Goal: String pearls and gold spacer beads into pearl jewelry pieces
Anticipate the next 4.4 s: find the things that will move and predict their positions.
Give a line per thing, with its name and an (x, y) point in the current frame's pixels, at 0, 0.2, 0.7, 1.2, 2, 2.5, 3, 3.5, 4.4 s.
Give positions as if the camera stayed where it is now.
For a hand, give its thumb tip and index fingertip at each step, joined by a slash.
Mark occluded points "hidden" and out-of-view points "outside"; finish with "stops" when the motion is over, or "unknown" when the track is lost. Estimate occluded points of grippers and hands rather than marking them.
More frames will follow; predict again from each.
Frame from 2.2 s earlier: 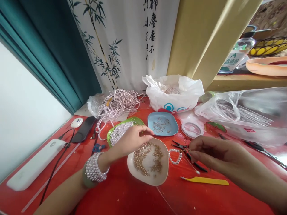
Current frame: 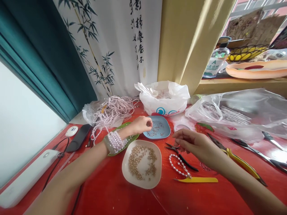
pearl and gold bead strand: (179, 166) (179, 166) (178, 166) (174, 165) (173, 164) (173, 168) stops
left hand: (150, 128)/(152, 128) (152, 127)/(154, 126) (163, 134)/(162, 129) (165, 147)/(160, 145) (129, 127)/(131, 127) (156, 142)/(155, 141) (160, 147)/(159, 147) (162, 152)/(160, 150) (164, 149)/(164, 151)
right hand: (175, 139)/(173, 141) (172, 140)/(170, 141) (170, 139)/(168, 136) (160, 145)/(163, 150) (162, 142)/(165, 145) (162, 147)/(164, 146) (160, 150)/(166, 153) (160, 152)/(165, 156) (166, 151)/(160, 151)

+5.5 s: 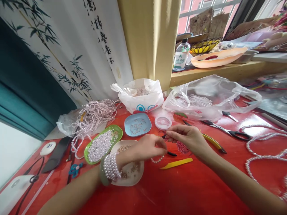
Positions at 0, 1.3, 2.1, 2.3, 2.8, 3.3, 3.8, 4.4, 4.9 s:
pearl and gold bead strand: (157, 159) (127, 148) (129, 149) (127, 150) (130, 143) (130, 145) (129, 141) (130, 146) (130, 141)
left hand: (166, 151)/(168, 153) (133, 133)/(132, 134) (135, 135)/(135, 134) (134, 138)/(137, 135) (138, 146)/(139, 144) (137, 146)/(141, 142) (135, 141)/(134, 141) (134, 137)/(137, 134) (135, 136)/(137, 131)
right hand: (166, 132)/(167, 136) (137, 140)/(137, 142) (134, 147)/(136, 151) (138, 149)/(138, 151) (141, 144)/(141, 146) (143, 143)/(143, 145) (144, 139)/(145, 142) (137, 146)/(136, 149) (141, 137)/(136, 139)

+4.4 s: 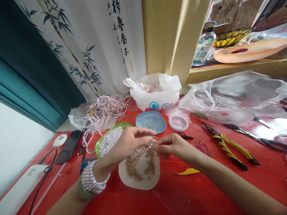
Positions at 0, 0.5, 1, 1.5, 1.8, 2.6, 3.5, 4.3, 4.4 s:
pearl and gold bead strand: (147, 148) (147, 143) (151, 148) (151, 152) (152, 152) (151, 152) (146, 142) (150, 153) (148, 154)
left hand: (152, 138)/(155, 136) (153, 137)/(154, 132) (154, 140)/(156, 136) (153, 139)/(154, 130) (152, 139)/(155, 132) (153, 139)/(154, 137) (151, 141)/(153, 141) (153, 147)/(152, 146) (155, 146)/(152, 146)
right hand: (154, 149)/(154, 152) (162, 140)/(155, 141) (163, 141)/(163, 146) (158, 147)/(156, 150) (164, 140)/(161, 146) (157, 148)/(157, 153) (163, 142)/(160, 143) (162, 148)/(162, 151) (163, 147)/(163, 150)

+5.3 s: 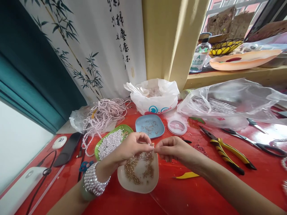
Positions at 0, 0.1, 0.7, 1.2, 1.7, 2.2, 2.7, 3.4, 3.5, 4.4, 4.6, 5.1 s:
pearl and gold bead strand: (144, 155) (144, 155) (144, 154) (140, 156) (145, 152) (139, 157) (135, 156) (139, 158) (139, 158) (143, 159) stops
left hand: (155, 148)/(150, 145) (155, 147)/(150, 145) (154, 147)/(151, 144) (151, 148)/(153, 144) (159, 153)/(154, 150) (152, 149)/(154, 144) (152, 143)/(153, 137) (152, 142)/(152, 139) (153, 141)/(152, 139) (150, 147)/(155, 142) stops
right hand: (155, 150)/(157, 154) (154, 150)/(154, 153) (156, 149)/(157, 152) (159, 152)/(166, 156) (157, 152)/(162, 156) (158, 149)/(162, 152) (157, 149)/(159, 149) (154, 149)/(157, 148) stops

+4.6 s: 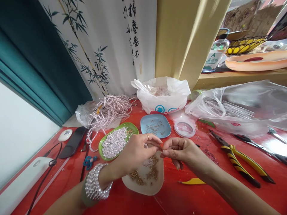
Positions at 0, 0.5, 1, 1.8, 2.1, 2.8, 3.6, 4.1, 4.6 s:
pearl and gold bead strand: (149, 162) (148, 163) (149, 163) (153, 153) (156, 158) (165, 162) (161, 170) (166, 164) (158, 145)
left hand: (156, 149)/(163, 145) (156, 149)/(162, 144) (157, 149)/(162, 145) (156, 148)/(161, 139) (160, 147)/(163, 133) (167, 154)/(179, 149) (169, 159)/(180, 156) (173, 163)/(179, 161) (160, 144)/(164, 144)
right hand: (160, 152)/(163, 152) (161, 152)/(163, 152) (161, 153)/(164, 153) (159, 152)/(163, 153) (162, 150)/(165, 150) (167, 153)/(180, 153) (170, 157)/(164, 147) (169, 157)/(165, 155) (193, 142)/(192, 143)

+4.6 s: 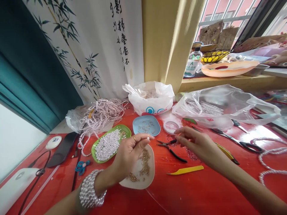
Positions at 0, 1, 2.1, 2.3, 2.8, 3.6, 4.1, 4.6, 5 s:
pearl and gold bead strand: (148, 140) (148, 138) (142, 130) (142, 132) (141, 130) (142, 131) (142, 133) (137, 135) (135, 148)
small black pliers: (170, 148) (175, 139) (160, 139) (160, 138) (158, 142) (159, 141) (159, 139) (163, 141) (164, 141)
left hand: (148, 139)/(153, 139) (148, 137)/(153, 135) (141, 131)/(146, 129) (142, 133)/(147, 130) (142, 128)/(147, 127) (143, 131)/(147, 138) (142, 132)/(147, 139) (140, 131)/(144, 130) (137, 137)/(147, 137)
right hand: (176, 135)/(176, 137) (175, 141)/(169, 141) (157, 142)/(152, 141) (160, 139)/(157, 133) (158, 140)/(154, 154) (160, 139)/(161, 154) (159, 142)/(163, 154) (163, 143)/(155, 141) (164, 143)/(157, 139)

